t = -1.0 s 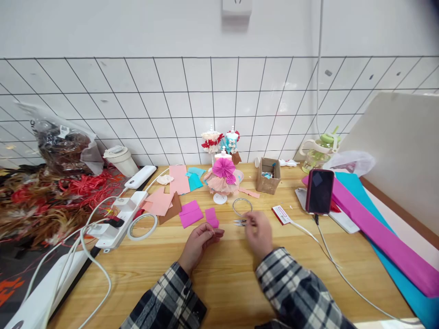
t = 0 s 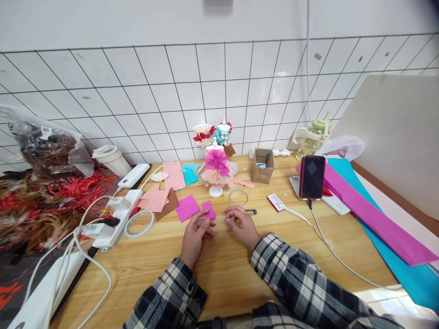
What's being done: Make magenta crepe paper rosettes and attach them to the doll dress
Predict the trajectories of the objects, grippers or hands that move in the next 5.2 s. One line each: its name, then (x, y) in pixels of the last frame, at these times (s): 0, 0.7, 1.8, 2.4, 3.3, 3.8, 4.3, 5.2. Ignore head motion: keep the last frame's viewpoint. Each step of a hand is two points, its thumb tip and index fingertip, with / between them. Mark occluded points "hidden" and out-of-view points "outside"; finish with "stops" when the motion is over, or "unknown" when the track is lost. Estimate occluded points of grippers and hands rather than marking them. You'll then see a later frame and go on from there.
small magenta crepe paper strip: (209, 209) (209, 209) (209, 209) (209, 209) (209, 210) (220, 232) (221, 231) (220, 218)
short piece of thin wire: (221, 216) (220, 222) (243, 206) hidden hidden hidden hidden hidden
left hand: (212, 222)/(212, 217) (220, 226)/(219, 220) (221, 229)/(220, 228) (222, 228)/(223, 231) (210, 221)/(210, 215) (218, 226)/(218, 235) (214, 221)/(216, 227) (223, 237)/(224, 235)
right hand: (226, 221)/(225, 223) (223, 226)/(221, 226) (248, 209)/(245, 207) (248, 216)/(247, 216) (246, 220)/(239, 212) (226, 236)/(220, 223) (228, 234)/(229, 206) (227, 234)/(228, 234)

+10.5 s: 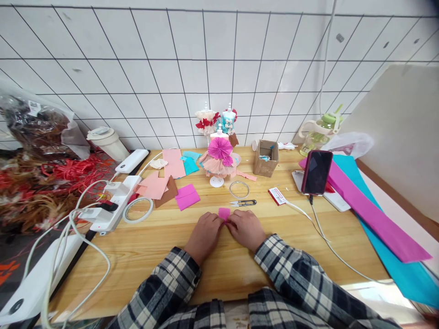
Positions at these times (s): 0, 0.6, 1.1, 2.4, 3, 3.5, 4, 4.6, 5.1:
small magenta crepe paper strip: (224, 214) (224, 215) (223, 216) (226, 220) (225, 221) (224, 221) (226, 221) (224, 223) (220, 222)
right hand: (228, 223)/(230, 225) (228, 223)/(230, 225) (228, 223)/(230, 224) (227, 221)/(228, 222) (226, 221)/(228, 223) (229, 220)/(230, 220) (228, 221)/(228, 223) (227, 221)/(228, 222) (270, 201)/(272, 191)

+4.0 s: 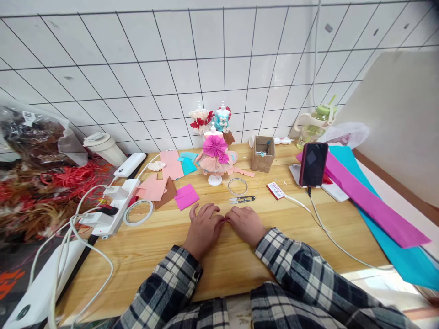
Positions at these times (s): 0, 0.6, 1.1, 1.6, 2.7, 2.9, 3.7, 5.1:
small magenta crepe paper strip: (226, 218) (224, 220) (220, 219) (222, 220) (224, 221) (224, 221) (223, 220) (217, 214)
left hand: (222, 220)/(224, 221) (222, 220)/(224, 222) (217, 219)/(218, 220) (218, 221)/(220, 223) (220, 221)/(223, 223) (220, 220)/(223, 222) (219, 220)/(222, 222) (214, 215)/(216, 216)
right hand: (228, 218)/(228, 220) (226, 218)/(228, 219) (267, 195)/(269, 186) (311, 179)/(314, 178) unknown

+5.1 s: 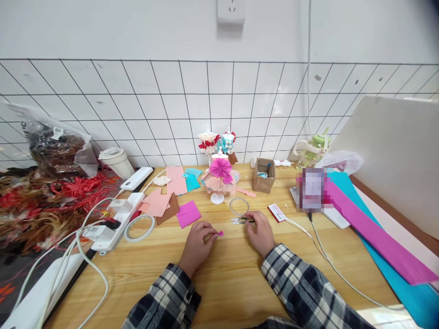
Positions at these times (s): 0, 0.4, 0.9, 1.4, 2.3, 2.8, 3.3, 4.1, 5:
small magenta crepe paper strip: (219, 234) (219, 233) (219, 233) (220, 234) (219, 234) (211, 216) (211, 212) (220, 213) (223, 218)
left hand: (216, 235)/(218, 236) (215, 234)/(217, 235) (215, 234)/(217, 235) (216, 235)/(218, 236) (215, 236)/(217, 236) (208, 219)/(208, 219) (209, 214)/(209, 214) (220, 216)/(219, 216) (221, 221)/(221, 220)
right hand: (249, 223)/(245, 217) (259, 217)/(258, 211) (246, 226)/(247, 221) (249, 224)/(248, 227) (250, 220)/(246, 220) (227, 221)/(223, 217) (225, 214)/(226, 216) (225, 224)/(222, 222) (222, 223)/(223, 217)

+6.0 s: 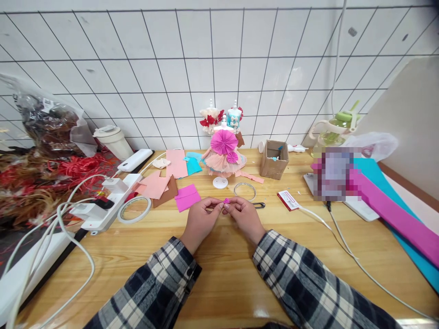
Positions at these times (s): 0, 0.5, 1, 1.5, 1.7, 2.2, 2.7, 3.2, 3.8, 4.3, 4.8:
small magenta crepe paper strip: (226, 202) (227, 202) (224, 202) (228, 209) (227, 216) (224, 214) (225, 202) (228, 204) (226, 229) (224, 210) (227, 210)
left hand: (222, 204)/(224, 205) (222, 205)/(225, 204) (222, 204)/(224, 204) (223, 208)/(225, 210) (223, 214)/(225, 218) (221, 214)/(220, 216) (224, 203)/(224, 205) (224, 206)/(224, 207) (224, 227)/(228, 230) (220, 211)/(222, 213) (222, 211)/(224, 212)
right hand: (223, 206)/(225, 204) (225, 203)/(227, 206) (224, 205)/(225, 205) (228, 208)/(227, 209) (230, 210)/(229, 213) (226, 213)/(228, 214) (227, 207)/(227, 208) (226, 205)/(226, 207) (225, 223)/(224, 226) (227, 209)/(227, 200) (226, 210)/(227, 208)

